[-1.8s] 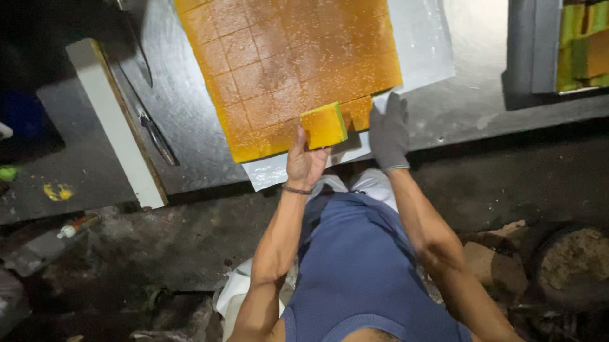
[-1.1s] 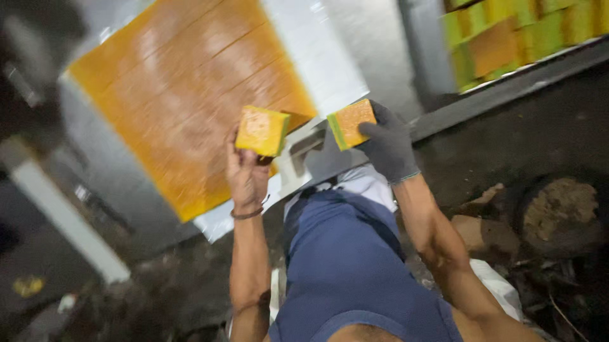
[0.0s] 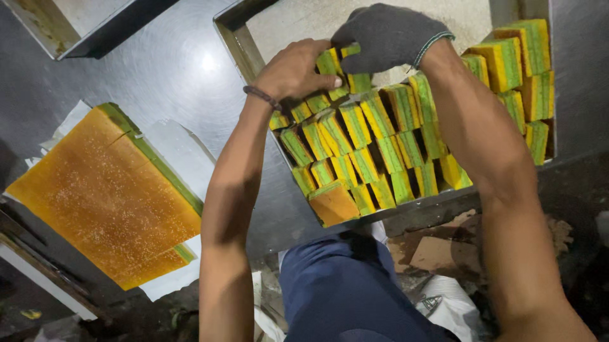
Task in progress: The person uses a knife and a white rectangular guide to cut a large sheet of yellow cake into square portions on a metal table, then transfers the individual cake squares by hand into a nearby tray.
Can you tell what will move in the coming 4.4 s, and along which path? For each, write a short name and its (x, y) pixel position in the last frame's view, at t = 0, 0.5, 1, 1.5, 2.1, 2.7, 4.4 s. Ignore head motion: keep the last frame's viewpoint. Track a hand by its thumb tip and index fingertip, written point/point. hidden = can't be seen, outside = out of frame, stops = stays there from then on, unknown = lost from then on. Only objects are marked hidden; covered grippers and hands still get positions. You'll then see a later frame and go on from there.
yellow-green cake square: (331, 70) (340, 87) (340, 87) hidden hidden hidden hidden
yellow-green cake square: (356, 66) (362, 78) (362, 78) hidden hidden hidden hidden
yellow-green cake square: (177, 256) (177, 256) (177, 256) (177, 256) (153, 299) (137, 314) (383, 96)
yellow-green cake square: (160, 265) (160, 265) (160, 265) (160, 265) (160, 265) (170, 276) (401, 108)
left hand: (341, 88)/(330, 46) (329, 82)/(293, 92) (255, 140)/(244, 101) (160, 292)/(154, 283) (144, 319)/(145, 295) (160, 313)/(125, 313) (328, 137)/(310, 85)
right hand: (344, 67)/(340, 42) (354, 73)/(351, 33) (336, 192)/(337, 166) (188, 259)/(196, 236) (165, 280)/(173, 257) (170, 282)/(174, 259) (493, 109)/(496, 98)

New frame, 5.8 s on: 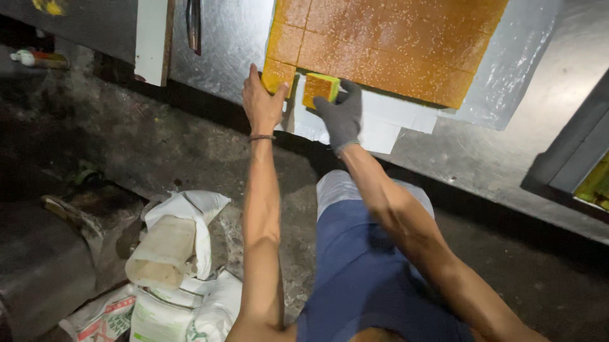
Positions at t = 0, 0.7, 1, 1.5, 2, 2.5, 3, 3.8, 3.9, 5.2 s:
yellow-green cake square: (278, 77) (353, 75) outside outside outside hidden hidden hidden hidden hidden
yellow-green cake square: (320, 91) (522, 159) outside outside outside hidden hidden hidden hidden hidden
yellow-green cake square: (449, 88) (449, 88) (449, 88) (449, 88) (449, 88) (449, 88) (449, 88) (571, 139) (598, 151) hidden
left hand: (289, 84)/(252, 61) (344, 97)/(323, 41) (608, 142)/outside outside outside outside (393, 160)/(384, 148) (553, 124)/(564, 124) (593, 132)/(601, 139) (499, 137)/(482, 112)
right hand: (319, 99)/(340, 82) (512, 171)/(542, 137) outside outside outside outside (445, 101)/(471, 88) outside outside outside

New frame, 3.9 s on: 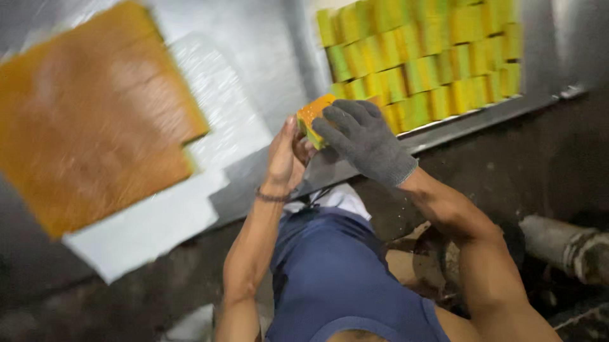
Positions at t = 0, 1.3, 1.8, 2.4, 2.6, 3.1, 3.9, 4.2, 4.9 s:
yellow-green cake square: (176, 163) (176, 163) (176, 163) (81, 233) (49, 252) (185, 88) (312, 5) outside hidden
yellow-green cake square: (151, 177) (151, 177) (151, 177) (151, 177) (142, 183) (309, 51) outside outside hidden
left hand: (290, 119)/(311, 111) (244, 166)/(230, 152) (148, 220)/(147, 207) (87, 245)/(65, 233) (71, 265)/(42, 249) (206, 116)/(157, 70) (308, 19)/outside (302, 20)/outside (68, 224)/(49, 227)
right hand: (335, 137)/(319, 120) (393, 60)/(399, 27) (170, 170)/(183, 142) (159, 186)/(171, 159) (145, 193)/(155, 161) (316, 61)/(326, 28) outside outside (114, 204)/(134, 179)

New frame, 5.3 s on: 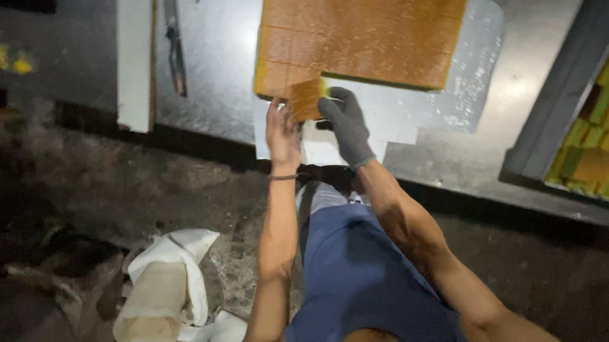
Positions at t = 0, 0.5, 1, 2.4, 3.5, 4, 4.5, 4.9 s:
yellow-green cake square: (308, 99) (253, 131) (432, 58) outside hidden hidden hidden hidden
yellow-green cake square: (300, 86) (295, 87) (532, 86) outside hidden hidden hidden hidden
yellow-green cake square: (271, 79) (271, 79) (271, 79) (271, 79) (268, 82) (372, 94) outside outside
yellow-green cake square: (431, 71) (431, 71) (431, 71) (431, 71) (431, 71) (472, 76) outside outside
left hand: (277, 111)/(276, 93) (256, 143)/(234, 117) (442, 98)/(415, 48) outside (277, 97)/(242, 67) (365, 107)/(356, 71) outside outside
right hand: (325, 98)/(331, 89) (293, 96)/(314, 85) (541, 93)/(546, 75) outside (446, 77)/(464, 72) (475, 77)/(484, 65) outside outside

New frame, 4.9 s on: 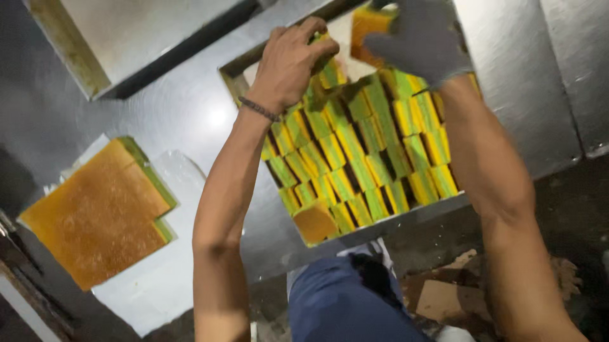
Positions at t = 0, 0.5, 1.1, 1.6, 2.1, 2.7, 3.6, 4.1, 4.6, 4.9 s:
yellow-green cake square: (326, 59) (325, 63) (319, 73) hidden hidden hidden hidden hidden hidden hidden
yellow-green cake square: (374, 36) (350, 54) (341, 61) hidden hidden hidden hidden hidden hidden hidden
yellow-green cake square: (156, 236) (156, 236) (156, 236) (156, 236) (151, 243) (114, 302) (371, 37) (377, 40) (359, 51) hidden
yellow-green cake square: (139, 244) (139, 244) (139, 244) (139, 244) (139, 244) (139, 245) (407, 12) (396, 34) (368, 44) hidden
left hand: (311, 55)/(332, 48) (329, 79)/(325, 35) (305, 98)/(288, 40) (181, 271)/(167, 253) (148, 281)/(140, 265) (121, 313)/(108, 297) (368, 72)/(357, 12) (380, 76)/(369, 25) (346, 101)/(324, 42) (220, 235)/(201, 209)
right hand: (370, 42)/(378, 14) (339, 58)/(340, 35) (362, 28)/(372, 8) (200, 247)/(207, 226) (143, 252)/(160, 230) (138, 258)/(154, 235) (400, 25)/outside (392, 38)/(386, 15) (397, 30)/(402, 18) (235, 227)/(231, 201)

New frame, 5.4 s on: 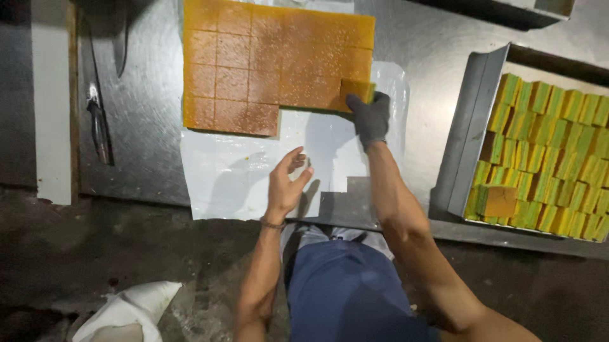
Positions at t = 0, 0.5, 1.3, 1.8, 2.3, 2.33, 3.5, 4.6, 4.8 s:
yellow-green cake square: (357, 95) (274, 134) (405, 116) outside outside outside outside outside outside
yellow-green cake square: (325, 93) (325, 93) (534, 137) outside outside outside outside outside outside
left hand: (312, 168)/(300, 145) (263, 138)/(251, 122) (417, 141)/(401, 94) outside (600, 116)/outside (598, 115)/outside (605, 124)/outside (459, 152)/(454, 100) (463, 164)/(457, 112)
right hand: (349, 94)/(369, 91) (324, 97)/(349, 88) (546, 142)/(548, 122) outside outside outside outside outside outside

